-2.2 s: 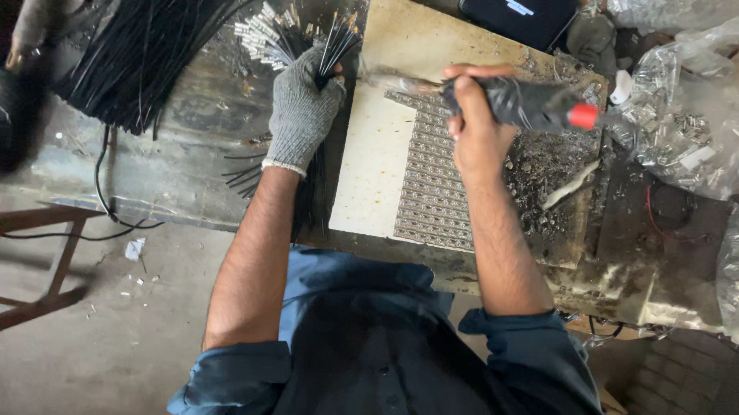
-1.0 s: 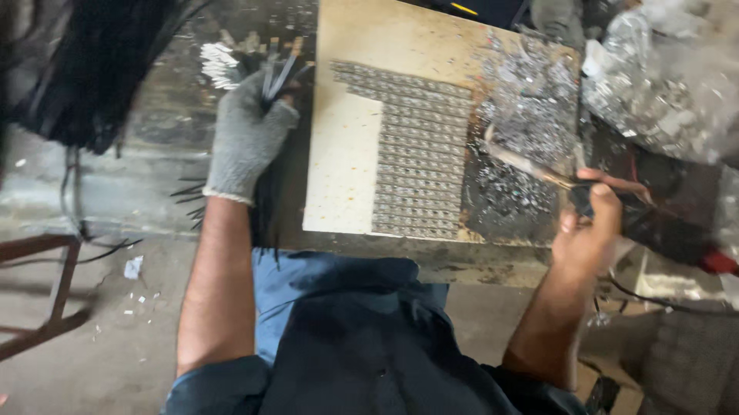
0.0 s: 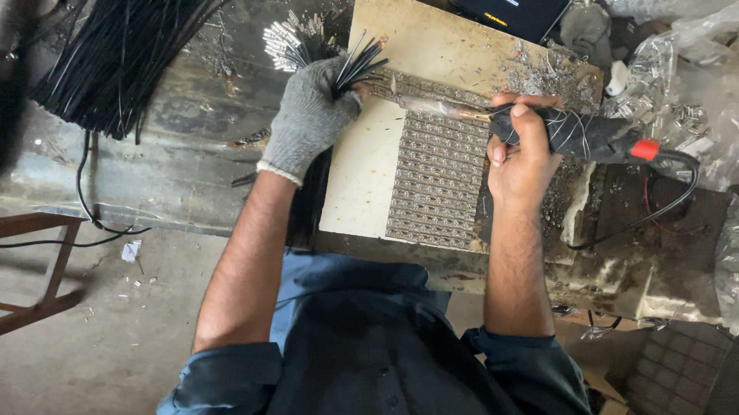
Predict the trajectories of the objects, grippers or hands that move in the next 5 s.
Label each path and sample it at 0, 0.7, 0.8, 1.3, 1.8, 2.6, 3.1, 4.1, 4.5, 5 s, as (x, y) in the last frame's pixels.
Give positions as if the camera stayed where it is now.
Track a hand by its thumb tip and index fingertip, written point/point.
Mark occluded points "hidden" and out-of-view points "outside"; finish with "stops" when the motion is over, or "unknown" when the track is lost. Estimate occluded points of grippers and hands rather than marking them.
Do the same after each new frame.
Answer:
soldering iron with black taped handle: (529, 126) (509, 108) (505, 108) (541, 129) (635, 244) (616, 242) (617, 236) (518, 115) (493, 146) (577, 197)
bundle of black wires with metal connector ends: (319, 108) (322, 107) (323, 107) (321, 108) (274, 143) (296, 158) (274, 131) (329, 108) (329, 109) (320, 117)
left hand: (353, 94)/(354, 79) (352, 84)/(347, 48) (352, 88)/(344, 46) (351, 86)/(347, 54) (304, 127)/(303, 84) (328, 148)/(337, 123) (302, 99)/(315, 95) (358, 93)/(348, 57) (359, 96)/(346, 51) (344, 96)/(347, 81)
right hand: (522, 110)/(529, 101) (495, 91)/(502, 82) (489, 94)/(498, 84) (536, 113)/(542, 102) (636, 225)/(645, 218) (614, 226)/(622, 219) (615, 214)/(623, 206) (503, 100)/(512, 91) (461, 128)/(481, 121) (578, 179)/(593, 170)

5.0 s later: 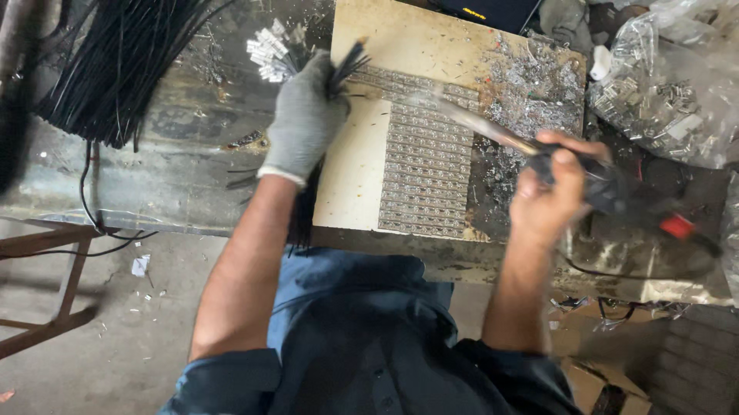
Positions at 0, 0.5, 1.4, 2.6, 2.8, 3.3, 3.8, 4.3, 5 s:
soldering iron with black taped handle: (566, 173) (605, 210) (584, 195) (485, 130) (483, 131) (549, 166) (609, 209) (627, 207) (485, 67)
bundle of black wires with metal connector ends: (312, 114) (292, 153) (310, 132) (326, 109) (326, 109) (320, 112) (284, 160) (264, 137) (289, 100)
left hand: (333, 92)/(335, 78) (335, 138)/(321, 121) (339, 101)/(332, 75) (354, 92)/(348, 65) (355, 91)/(345, 59) (348, 81)/(339, 54) (323, 142)/(316, 123) (298, 104)/(291, 87) (317, 72)/(303, 40)
right hand: (565, 155)/(579, 146) (593, 196)/(606, 190) (574, 175)/(589, 169) (457, 118)/(472, 109) (457, 118)/(472, 108) (553, 152)/(563, 143) (603, 191)/(616, 181) (627, 188)/(639, 178) (476, 51)/(481, 43)

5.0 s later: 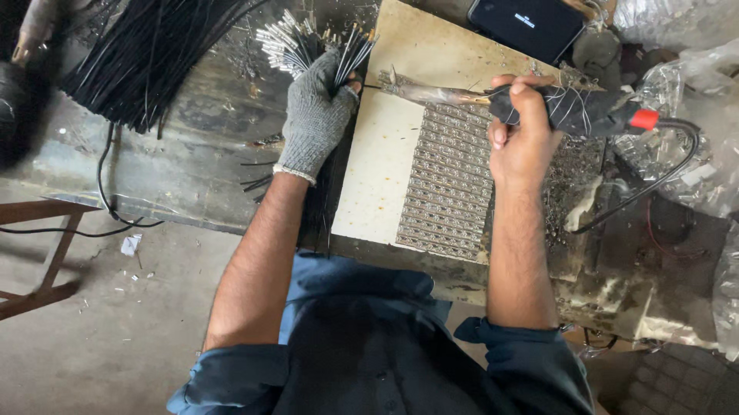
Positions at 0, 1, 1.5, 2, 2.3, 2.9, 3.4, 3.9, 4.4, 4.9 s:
soldering iron with black taped handle: (525, 106) (561, 134) (646, 255) (619, 254) (629, 253) (553, 125) (511, 86) (492, 111) (574, 148) (667, 286)
bundle of black wires with metal connector ends: (322, 110) (322, 109) (293, 120) (303, 143) (298, 132) (310, 94) (316, 95) (317, 97) (314, 98) (241, 109)
left hand: (355, 86)/(344, 53) (354, 85)/(342, 52) (323, 101)/(322, 81) (335, 128)/(338, 97) (333, 106)/(335, 98) (338, 68)/(323, 32) (340, 61)/(328, 33) (342, 63)/(330, 36) (338, 65)/(325, 36) (276, 77)/(273, 42)
right hand: (519, 90)/(524, 83) (561, 120)/(567, 109) (656, 242)/(661, 230) (615, 238)/(625, 233) (627, 236)/(637, 230) (547, 107)/(553, 99) (499, 69)/(507, 64) (462, 95)/(479, 86) (583, 137)/(593, 122) (672, 273)/(686, 266)

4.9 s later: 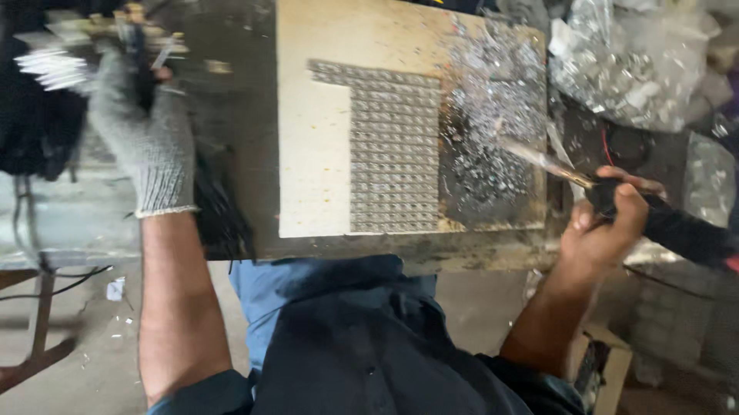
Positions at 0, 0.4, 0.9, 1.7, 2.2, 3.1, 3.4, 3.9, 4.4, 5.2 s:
soldering iron with black taped handle: (628, 205) (577, 186) (585, 166) (446, 61) (423, 91) (576, 184) (576, 185) (572, 186) (555, 152) (456, 63)
bundle of black wires with metal connector ends: (150, 121) (239, 135) (243, 118) (259, 99) (260, 100) (247, 149) (244, 144) (261, 141) (228, 116) (266, 93)
left hand: (179, 78)/(162, 41) (272, 100)/(271, 88) (272, 81)/(270, 69) (286, 72)/(258, 30) (284, 72)/(264, 31) (272, 134)/(280, 105) (279, 116)/(278, 104) (295, 114)/(284, 101) (263, 80)/(261, 71) (294, 71)/(275, 28)
right hand: (630, 191)/(643, 180) (570, 172)/(577, 165) (585, 147)/(595, 136) (433, 48)/(439, 39) (397, 80)/(410, 70) (567, 171)/(580, 162) (569, 167)/(580, 160) (565, 172)/(576, 163) (551, 135)/(561, 126) (442, 51)/(447, 41)

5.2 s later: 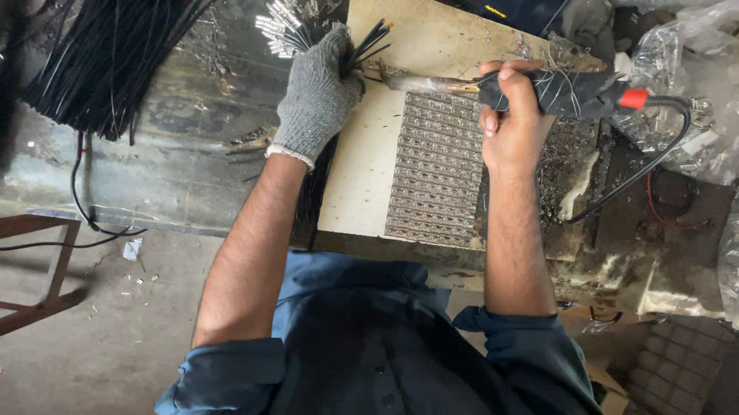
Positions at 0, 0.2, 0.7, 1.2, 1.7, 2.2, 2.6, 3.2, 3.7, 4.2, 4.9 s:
soldering iron with black taped handle: (520, 91) (515, 97) (514, 118) (652, 236) (628, 242) (612, 231) (630, 239) (565, 140) (526, 108) (520, 110) (655, 258)
bundle of black wires with metal connector ends: (323, 91) (325, 91) (327, 93) (240, 107) (299, 147) (297, 148) (275, 126) (323, 103) (332, 100) (335, 101) (240, 133)
left hand: (354, 74)/(344, 30) (355, 73)/(346, 31) (355, 77)/(348, 38) (274, 81)/(276, 71) (340, 134)/(342, 121) (320, 136)/(335, 116) (319, 108)/(318, 98) (361, 81)/(350, 64) (364, 80)/(354, 42) (363, 80)/(356, 39) (266, 98)/(272, 87)
right hand: (508, 77)/(514, 68) (500, 83)/(510, 75) (509, 103)/(520, 95) (663, 221)/(678, 216) (627, 226)/(636, 217) (608, 212)/(617, 207) (631, 221)/(640, 213) (562, 123)/(567, 115) (517, 93)/(523, 84) (496, 94)/(513, 86) (660, 241)/(672, 235)

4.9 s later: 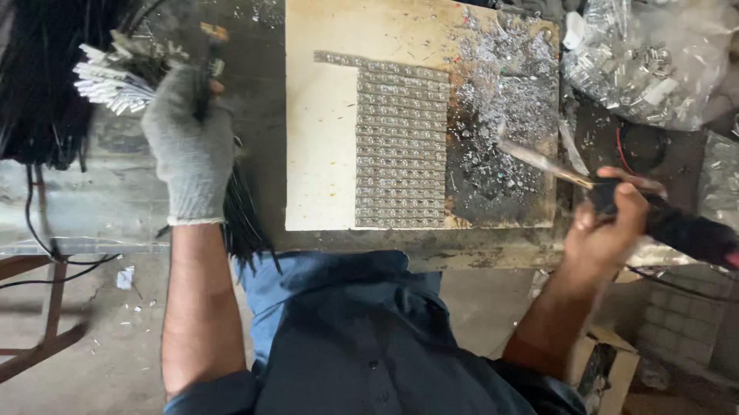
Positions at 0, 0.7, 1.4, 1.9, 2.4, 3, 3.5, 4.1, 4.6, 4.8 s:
soldering iron with black taped handle: (629, 206) (595, 189) (475, 43) (451, 36) (489, 63) (579, 186) (592, 182) (526, 93) (471, 43) (465, 43)
bundle of black wires with metal connector ends: (194, 138) (232, 131) (262, 90) (267, 89) (266, 90) (257, 133) (255, 126) (262, 87) (268, 78) (270, 78)
left hand: (215, 99)/(219, 87) (255, 85)/(258, 73) (282, 55)/(260, 22) (288, 54)/(264, 19) (287, 58)/(263, 23) (287, 110)/(283, 90) (286, 106)/(286, 88) (301, 51)/(288, 29) (298, 50)/(288, 31) (299, 49)/(291, 39)
right hand: (632, 188)/(643, 181) (590, 172)/(601, 166) (465, 26)/(470, 17) (435, 25)/(444, 13) (485, 46)/(492, 34) (570, 172)/(582, 165) (584, 169)/(594, 161) (520, 77)/(524, 67) (458, 30)/(463, 21) (452, 29)/(457, 18)

